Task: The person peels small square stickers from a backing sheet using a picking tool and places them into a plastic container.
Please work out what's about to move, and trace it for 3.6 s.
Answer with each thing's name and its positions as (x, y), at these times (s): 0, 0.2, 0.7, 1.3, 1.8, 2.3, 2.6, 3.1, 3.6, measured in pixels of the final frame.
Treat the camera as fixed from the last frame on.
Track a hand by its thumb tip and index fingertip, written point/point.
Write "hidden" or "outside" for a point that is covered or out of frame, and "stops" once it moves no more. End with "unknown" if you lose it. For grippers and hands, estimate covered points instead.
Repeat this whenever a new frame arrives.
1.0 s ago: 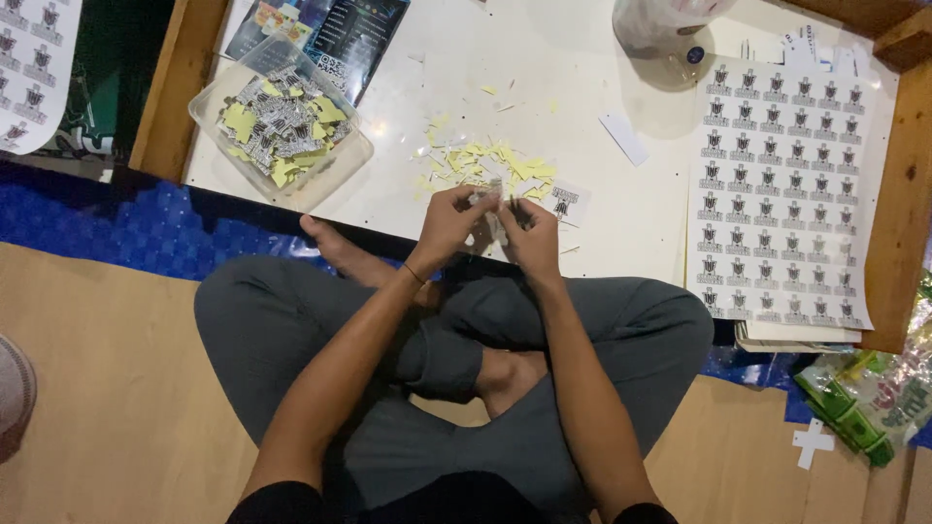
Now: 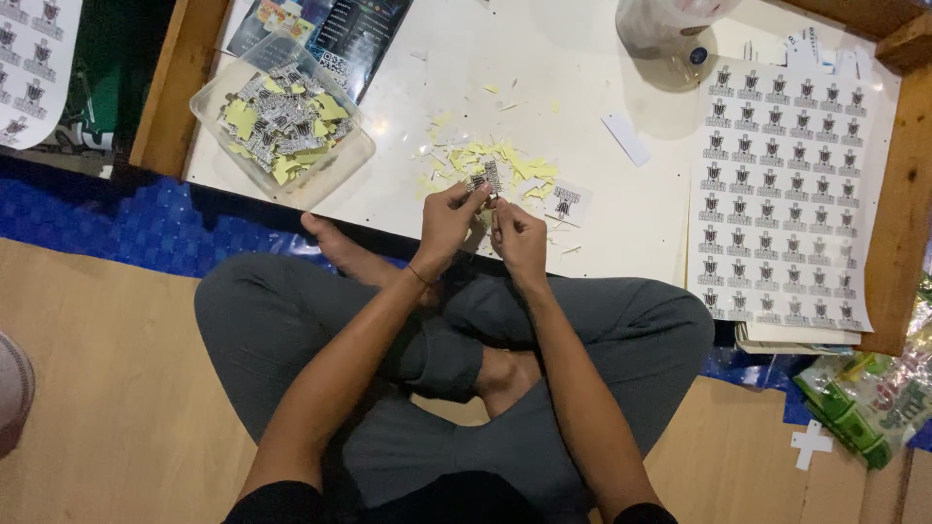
thin dark picking tool: (497, 220) (497, 219) (495, 221) (493, 224) (499, 222) (501, 220) (501, 220) (512, 222) (527, 209)
right hand: (503, 202)/(488, 221) (502, 201)/(487, 222) (504, 200)/(491, 232) (497, 199)/(488, 235) (502, 201)/(496, 234) (501, 202)/(492, 233) (500, 202)/(489, 222) (498, 203)/(498, 198) (507, 200)/(507, 207)

